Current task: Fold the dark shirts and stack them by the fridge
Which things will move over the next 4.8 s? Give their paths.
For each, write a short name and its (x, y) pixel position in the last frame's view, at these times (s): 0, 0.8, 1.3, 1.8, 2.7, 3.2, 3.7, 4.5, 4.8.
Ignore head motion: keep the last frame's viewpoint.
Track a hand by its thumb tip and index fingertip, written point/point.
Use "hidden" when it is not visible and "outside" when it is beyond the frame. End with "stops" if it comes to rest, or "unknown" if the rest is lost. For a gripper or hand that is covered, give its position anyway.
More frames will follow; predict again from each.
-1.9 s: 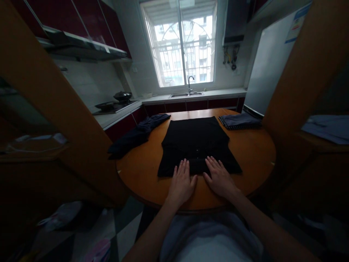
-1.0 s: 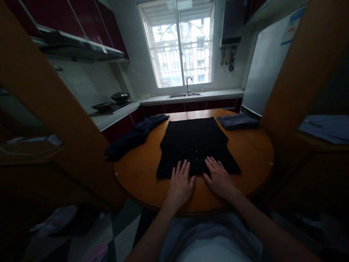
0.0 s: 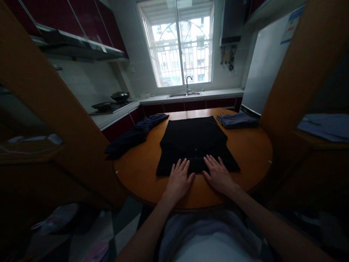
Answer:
left hand: (192, 173)/(189, 162) (162, 170)/(176, 163) (163, 170)/(173, 168) (161, 172)/(170, 169) (156, 170)/(159, 170) (171, 139)/(167, 144) (171, 137)/(169, 140) (171, 137)/(168, 139) (187, 142)/(188, 135)
right hand: (204, 171)/(204, 158) (233, 164)/(217, 157) (232, 165)/(219, 164) (231, 166)/(222, 165) (237, 160)/(234, 162) (215, 135)/(218, 137) (211, 133)/(213, 134) (213, 131)/(213, 132) (199, 135)/(197, 130)

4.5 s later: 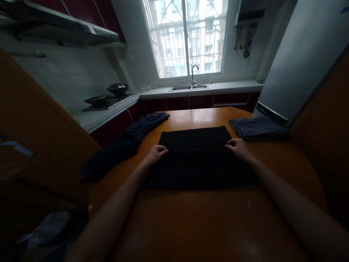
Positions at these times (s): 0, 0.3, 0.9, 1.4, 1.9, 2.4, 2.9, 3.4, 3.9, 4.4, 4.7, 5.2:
left hand: (169, 150)/(167, 151) (191, 163)/(192, 150) (157, 183)/(156, 173) (151, 185)/(150, 187) (162, 156)/(160, 153) (169, 153)/(167, 153) (160, 152)/(158, 154) (172, 148)/(173, 143) (179, 155)/(181, 149) (176, 151)/(174, 157) (172, 152)/(173, 151) (196, 195)/(197, 189)
right hand: (226, 144)/(226, 144) (208, 153)/(205, 143) (239, 153)/(237, 151) (253, 177)/(254, 182) (236, 150)/(234, 147) (224, 148)/(225, 148) (236, 147)/(236, 149) (219, 143)/(216, 140) (214, 149)/(213, 143) (222, 145)/(222, 148) (224, 147)/(225, 147) (247, 177)/(249, 181)

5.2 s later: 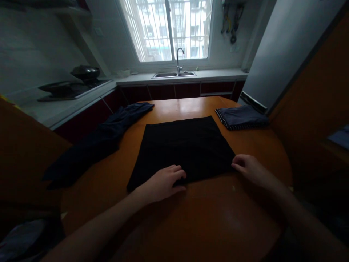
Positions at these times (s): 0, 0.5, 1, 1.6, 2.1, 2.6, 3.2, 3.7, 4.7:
left hand: (185, 188)/(185, 182) (185, 183)/(184, 185) (190, 166)/(192, 160) (165, 155)/(165, 143) (167, 156)/(170, 144) (168, 157)/(169, 145) (168, 158)/(170, 145) (163, 155)/(162, 143) (143, 142)/(144, 142)
right hand: (232, 165)/(233, 168) (238, 166)/(240, 171) (224, 155)/(220, 153) (211, 144)/(214, 136) (215, 144)/(207, 135) (223, 142)/(224, 145) (223, 141)/(224, 145) (221, 148)/(223, 151) (223, 151)/(224, 153)

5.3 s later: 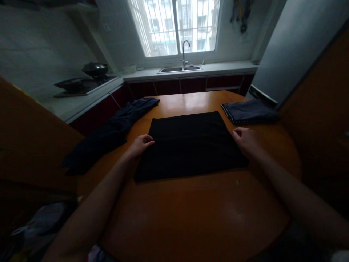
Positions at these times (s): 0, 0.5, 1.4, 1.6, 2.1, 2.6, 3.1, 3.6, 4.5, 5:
black polo shirt: (190, 145) (189, 146) (190, 145) (190, 145) (189, 145) (191, 156) (188, 147) stops
left hand: (157, 143)/(154, 141) (157, 140)/(154, 141) (163, 153)/(162, 140) (147, 156)/(150, 144) (142, 175)/(157, 165) (132, 191)/(147, 183) (142, 135)/(144, 137) (152, 137)/(150, 136) (183, 145)/(183, 135) (175, 144)/(173, 133)
right hand: (233, 133)/(231, 135) (225, 132)/(225, 133) (223, 147)/(222, 136) (236, 147)/(234, 135) (243, 162)/(228, 157) (257, 170)/(245, 167) (226, 120)/(227, 120) (220, 127)/(221, 125) (213, 132)/(214, 125) (206, 134)/(207, 126)

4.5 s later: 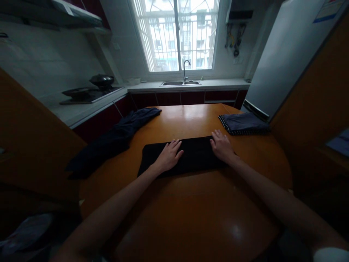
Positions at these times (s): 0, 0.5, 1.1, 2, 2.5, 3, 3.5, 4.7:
black polo shirt: (188, 156) (188, 156) (188, 156) (189, 158) (189, 160) (187, 164) (186, 159) (185, 158)
left hand: (183, 152)/(182, 143) (175, 151)/(173, 140) (168, 148)/(167, 138) (158, 146)/(153, 149) (157, 148)/(155, 150) (155, 154)/(155, 153) (157, 148)/(155, 148) (151, 150)/(149, 147)
right hand: (210, 140)/(211, 133) (204, 142)/(205, 135) (214, 137)/(216, 131) (214, 139)/(216, 139) (216, 141)/(216, 141) (217, 146)/(218, 146) (217, 142)/(217, 141) (196, 150)/(196, 144)

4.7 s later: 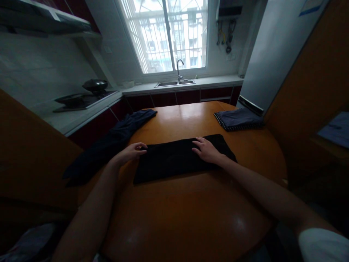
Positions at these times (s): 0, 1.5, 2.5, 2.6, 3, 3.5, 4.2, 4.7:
black polo shirt: (183, 157) (173, 157) (162, 156) (161, 159) (158, 162) stops
right hand: (193, 149)/(192, 143) (191, 145)/(189, 144) (180, 166)/(180, 144) (181, 166)/(176, 148) (184, 170)/(172, 157) (186, 171)/(168, 163) (186, 173)/(171, 162) (170, 152)/(170, 143)

